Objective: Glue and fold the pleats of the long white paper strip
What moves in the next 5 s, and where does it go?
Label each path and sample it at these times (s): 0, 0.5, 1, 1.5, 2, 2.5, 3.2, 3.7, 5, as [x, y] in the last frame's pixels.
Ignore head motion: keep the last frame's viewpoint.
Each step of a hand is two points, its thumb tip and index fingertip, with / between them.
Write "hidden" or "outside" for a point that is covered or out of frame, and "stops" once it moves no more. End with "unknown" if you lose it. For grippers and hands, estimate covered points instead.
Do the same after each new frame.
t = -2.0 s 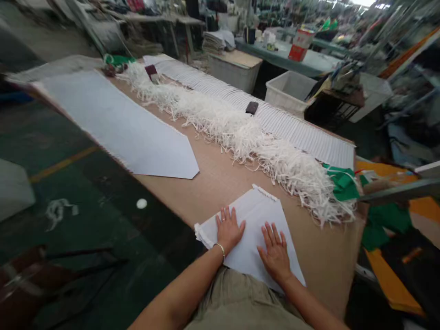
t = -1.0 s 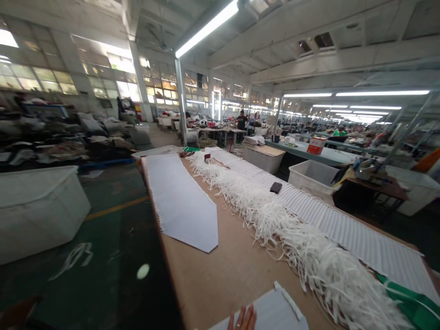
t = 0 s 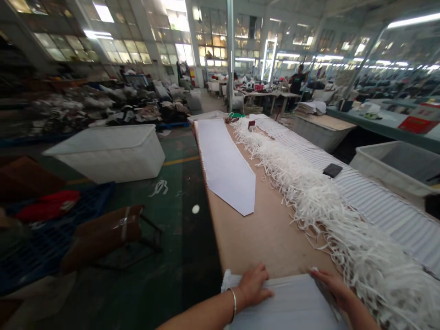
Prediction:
stack of white tapered sheets: [285, 307] outside outside outside [260, 247] [239, 198] [241, 201] [242, 204] [244, 206]
left hand: [272, 301]/[269, 286] [241, 283]/[237, 281] [239, 268]/[237, 270] [245, 296]/[244, 288] [227, 224]/[229, 222] [213, 188]/[215, 193] [214, 197]/[213, 196] [216, 197]/[213, 197] [217, 187]/[211, 191]

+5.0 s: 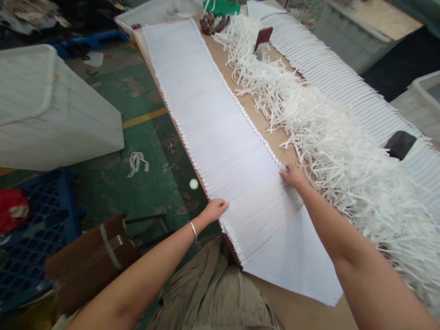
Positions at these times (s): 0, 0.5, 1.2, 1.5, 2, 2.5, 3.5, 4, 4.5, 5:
stack of white tapered sheets: [282, 237] [283, 231] [282, 237] [283, 237] [286, 243] [287, 246] [287, 245] [289, 247] [293, 257] [298, 261]
left hand: [230, 204]/[222, 210] [248, 214]/[252, 199] unknown
right hand: [280, 172]/[283, 169] [252, 206]/[262, 188] [262, 211]/[275, 196] [257, 205]/[270, 191] unknown

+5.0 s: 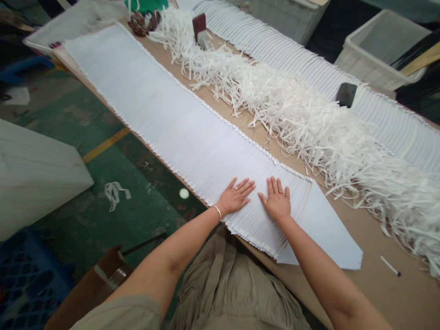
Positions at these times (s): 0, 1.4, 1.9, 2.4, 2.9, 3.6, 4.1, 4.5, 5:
left hand: [249, 200]/[255, 187] [254, 201]/[260, 189] [241, 212]/[250, 201] [242, 214]/[250, 202] [241, 213]/[251, 202] [242, 213]/[250, 201] [243, 216]/[250, 201] [243, 217]/[250, 201] [253, 214]/[261, 202]
right hand: [261, 192]/[269, 178] [263, 199]/[271, 182] [255, 207]/[269, 187] [256, 204]/[270, 187] [252, 211]/[251, 209] [252, 207]/[251, 206] [254, 211]/[268, 193] [253, 214]/[266, 194] [269, 207]/[279, 191]

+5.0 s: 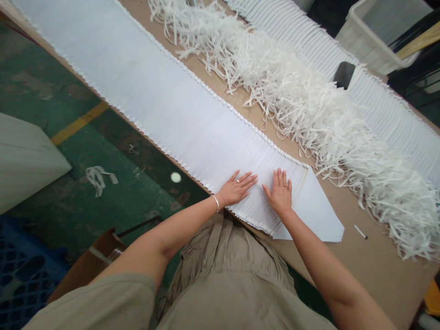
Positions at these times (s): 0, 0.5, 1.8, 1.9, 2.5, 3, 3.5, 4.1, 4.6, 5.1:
stack of white tapered sheets: [285, 198] [288, 201] [297, 209] [297, 208] [302, 213] [301, 215] [302, 217] [305, 220] [308, 222] [310, 224]
left hand: [247, 194]/[255, 183] [251, 197]/[258, 185] [263, 199]/[270, 188] [263, 200]/[270, 188] [264, 194]/[269, 180] [265, 195]/[270, 182] [268, 200]/[273, 187] [276, 207]/[282, 194] [280, 212]/[286, 198] [281, 211]/[288, 200]
right hand: [263, 188]/[273, 173] [266, 200]/[272, 184] [276, 192]/[283, 178] [277, 194]/[283, 180] [272, 187]/[276, 172] [276, 187]/[282, 172] [284, 204]/[290, 188] [299, 206]/[307, 191] [305, 219]/[312, 204] [289, 210]/[293, 193]

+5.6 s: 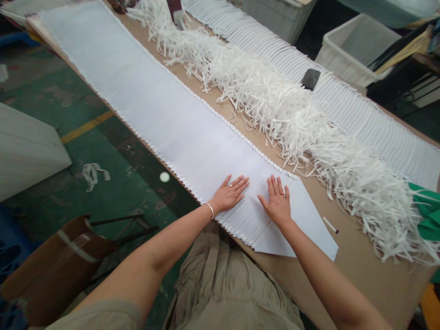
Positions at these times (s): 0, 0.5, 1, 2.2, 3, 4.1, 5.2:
stack of white tapered sheets: [269, 213] [273, 214] [275, 215] [278, 218] [280, 216] [282, 221] [287, 225]
left hand: [244, 197]/[251, 186] [251, 204]/[259, 192] [254, 206]/[261, 194] [262, 216]/[269, 202] [267, 216]/[274, 203] [269, 222]/[277, 210] [274, 225]/[280, 212]
right hand: [259, 197]/[266, 181] [265, 204]/[272, 189] [262, 205]/[268, 189] [272, 216]/[278, 201] [273, 213]/[281, 199] [290, 224]/[302, 213] [281, 219]/[290, 206]

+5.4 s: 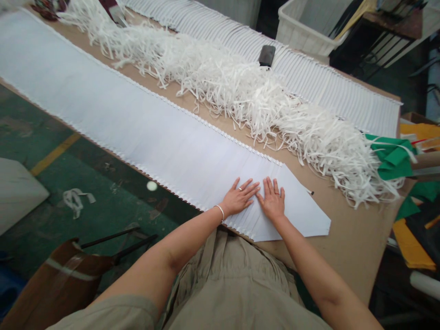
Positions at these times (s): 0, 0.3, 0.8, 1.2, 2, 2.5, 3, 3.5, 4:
left hand: [252, 202]/[258, 190] [252, 202]/[259, 191] [255, 205]/[262, 192] [258, 212]/[266, 198] [264, 220]/[273, 206] unknown
right hand: [258, 194]/[265, 181] [260, 195]/[266, 182] [270, 199]/[277, 185] [269, 207]/[277, 190] [279, 205]/[284, 192] [272, 202]/[276, 188] [264, 197]/[269, 184] [265, 197]/[269, 184] [251, 192]/[254, 177]

